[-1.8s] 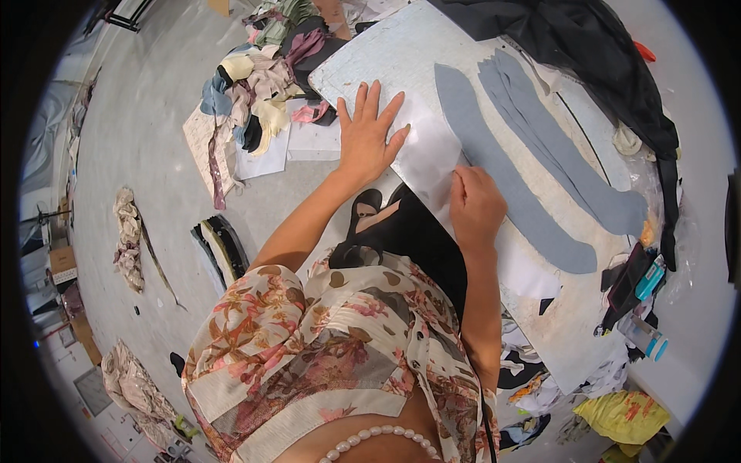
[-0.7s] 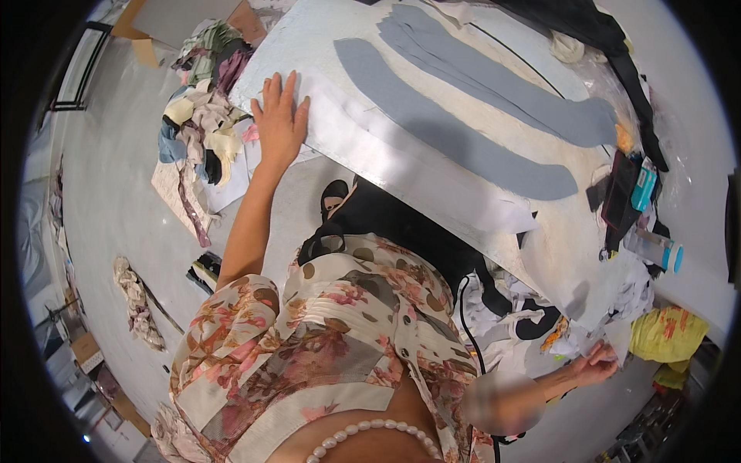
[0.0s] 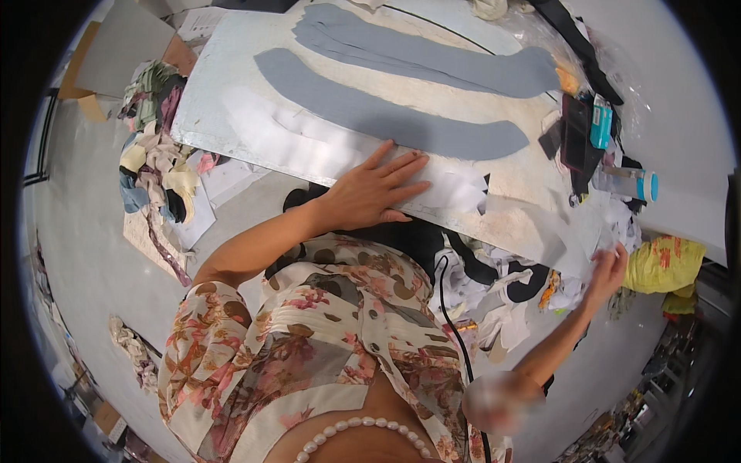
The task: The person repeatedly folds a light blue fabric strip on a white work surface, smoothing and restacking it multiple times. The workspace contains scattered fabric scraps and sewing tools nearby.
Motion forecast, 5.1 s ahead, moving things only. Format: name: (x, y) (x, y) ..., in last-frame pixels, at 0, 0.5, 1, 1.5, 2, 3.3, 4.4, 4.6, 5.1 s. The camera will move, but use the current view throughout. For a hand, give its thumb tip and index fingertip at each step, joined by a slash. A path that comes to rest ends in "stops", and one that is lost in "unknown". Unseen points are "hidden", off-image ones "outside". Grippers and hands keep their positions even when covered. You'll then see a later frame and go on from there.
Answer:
translucent white interfacing strip: (544, 231) (564, 242) (459, 185) (440, 151) (348, 122) (368, 114) (416, 139) (430, 142) (362, 112)
left hand: (405, 221)/(427, 184) (433, 226)/(451, 203) (446, 147)/(464, 157) (402, 85)/(409, 87) (286, 81)/(287, 89) (324, 66)/(318, 38) (413, 139)/(423, 101) (416, 141)/(425, 100) (439, 152)/(457, 114)
right hand: (608, 250)/(610, 240) (599, 230)/(605, 216) (464, 200)/(483, 176) (459, 168)/(458, 148) (401, 150)/(397, 124) (405, 125)/(407, 93) (458, 145)/(464, 108) (469, 145)/(477, 110) (501, 148)/(517, 120)

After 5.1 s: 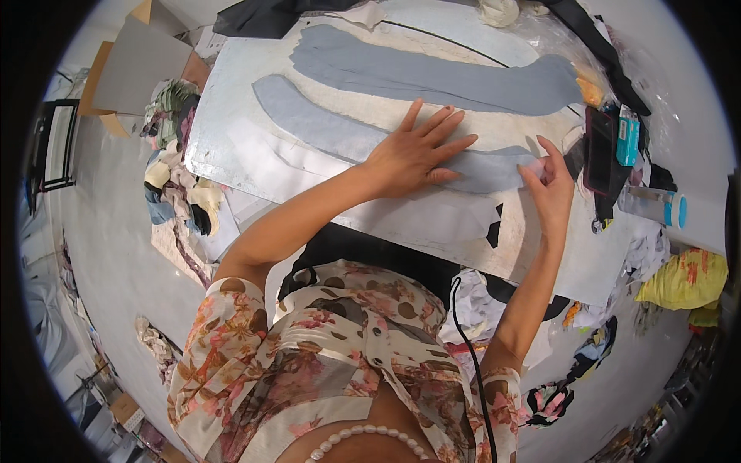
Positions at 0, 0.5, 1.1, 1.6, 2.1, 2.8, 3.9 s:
light blue curved fabric strip: (434, 76) (434, 76) (404, 76) (396, 70) (426, 60) (385, 152) (395, 151)
left hand: (452, 179)/(470, 136) (452, 182)/(469, 145) (457, 176)/(460, 147) (327, 81)/(328, 71) (348, 18)/(356, 33) (285, 103)/(285, 116) (324, 98)/(313, 69)
right hand: (520, 171)/(536, 139) (534, 152)/(537, 148) (379, 56)/(382, 51) (358, 36)/(361, 35) (431, 62)/(419, 38) (448, 197)/(451, 169) (457, 179)/(459, 141)

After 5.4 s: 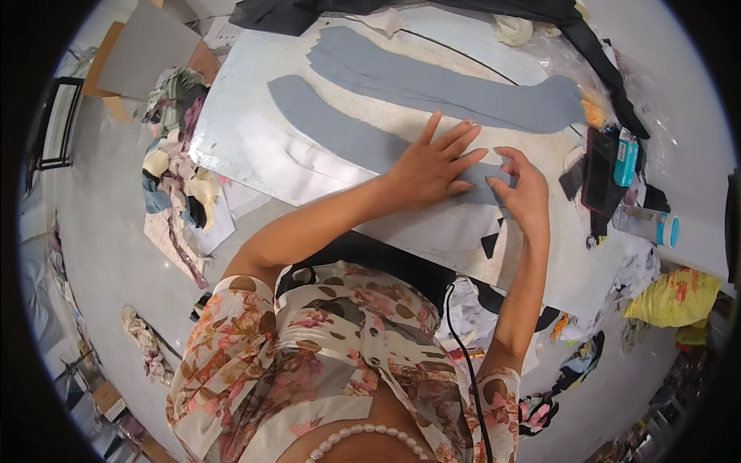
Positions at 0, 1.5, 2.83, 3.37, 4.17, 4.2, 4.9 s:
light blue curved fabric strip: (380, 150) (416, 148) stops
translucent white interfacing strip: hidden (352, 186) (358, 190) (457, 238) (585, 291) (586, 276) (393, 189)
left hand: (463, 184)/(479, 149) (467, 207)/(484, 165) (308, 167)/(303, 135) (281, 167)/(280, 136) (287, 164)/(287, 133) (296, 165)/(296, 134) (390, 166)/(402, 163)
right hand: (495, 185)/(503, 153) (539, 239)/(546, 235) (382, 179)/(381, 175) (595, 290)/(591, 289) (624, 305)/(629, 295) (610, 282)/(614, 272) (412, 216)/(437, 171)

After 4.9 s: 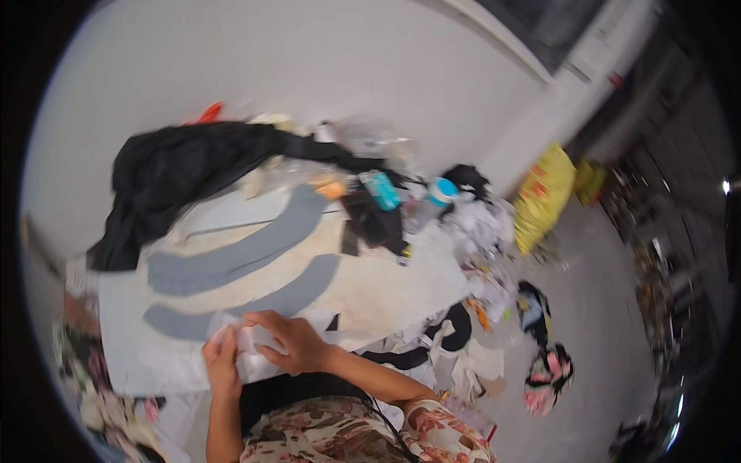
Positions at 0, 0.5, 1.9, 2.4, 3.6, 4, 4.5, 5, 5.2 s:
translucent white interfacing strip: (241, 341) (241, 339) (223, 326) (234, 321) (262, 317) (264, 316) (265, 316) (267, 317) (261, 318)
left hand: (231, 330)/(238, 324) (174, 324)/(175, 314) (153, 315)/(142, 306) (185, 305)/(166, 283) (252, 317)/(241, 288) (257, 320)/(240, 290) (259, 323)/(239, 290) (260, 327)/(245, 293) (263, 325)/(246, 293)
right hand: (262, 349)/(249, 312) (294, 342)/(293, 336) (265, 318)/(262, 304) (266, 315)/(262, 299) (309, 289)/(304, 270) (328, 278)/(326, 257) (331, 267)/(337, 246) (326, 263)/(330, 259) (310, 245)/(312, 245)

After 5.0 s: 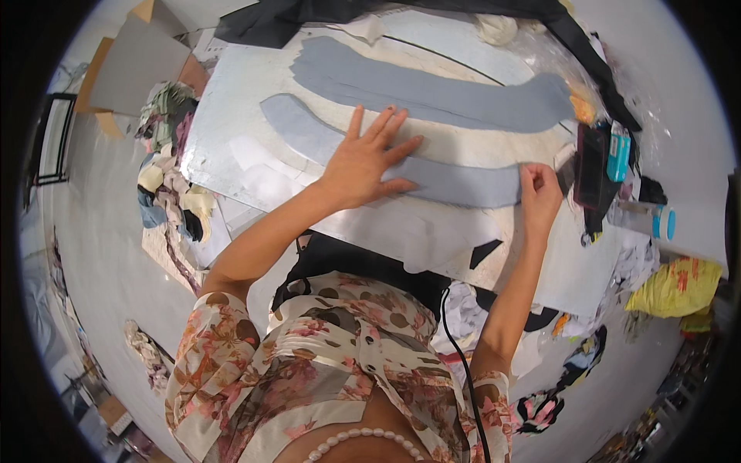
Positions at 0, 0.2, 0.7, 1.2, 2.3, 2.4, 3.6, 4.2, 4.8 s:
translucent white interfacing strip: (423, 179) (417, 179) (358, 162) (358, 162) hidden hidden hidden hidden hidden
light blue curved fabric strip: (428, 93) (428, 93) (443, 96) (385, 71) (387, 164) (387, 163) (406, 174) (415, 178) (381, 164)
left hand: (406, 185)/(416, 138) (413, 186)/(417, 138) (331, 138)/(332, 124) (329, 48)/(344, 58) (281, 107)/(277, 116) (282, 108)/(275, 111) (376, 144)/(377, 105) unknown
right hand: (523, 170)/(528, 169) (524, 141)/(526, 142) (349, 57)/(352, 57) (342, 54)/(335, 36) (442, 204)/(451, 188) (442, 197)/(451, 181) (448, 178)/(457, 159) (478, 181)/(488, 163) (525, 188)/(533, 170)

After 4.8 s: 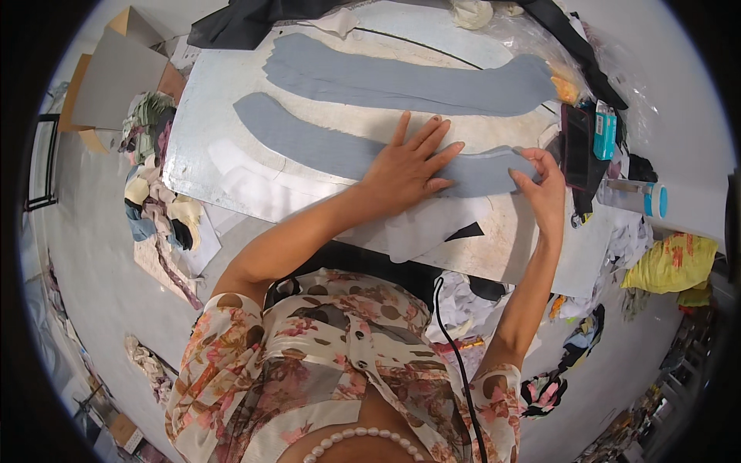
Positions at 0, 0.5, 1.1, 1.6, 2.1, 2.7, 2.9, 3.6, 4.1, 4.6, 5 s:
light blue curved fabric strip: (365, 157) (363, 157) (375, 144) stops
translucent white interfacing strip: hidden hidden hidden (289, 192) (271, 186) (302, 183) (372, 214) (628, 325) (413, 194) (374, 184) (339, 162)
left hand: (449, 184)/(460, 145) (448, 184)/(461, 149) (379, 147)/(385, 119) (222, 175)/(220, 165) (243, 174)/(246, 157) (256, 175)/(244, 149) (253, 173)/(244, 147) (221, 169)/(213, 143) (434, 227)/(449, 215) (315, 135)/(321, 136) (261, 109)/(262, 116)
right hand: (512, 174)/(520, 156) (508, 155)/(512, 149) (439, 97)/(441, 96) (307, 200)/(311, 189) (277, 178)/(282, 176) (320, 152)/(317, 149) (479, 173)/(464, 158) (647, 326)/(653, 319) (441, 196)/(449, 181) (419, 200)/(420, 161) (384, 186)/(380, 153)

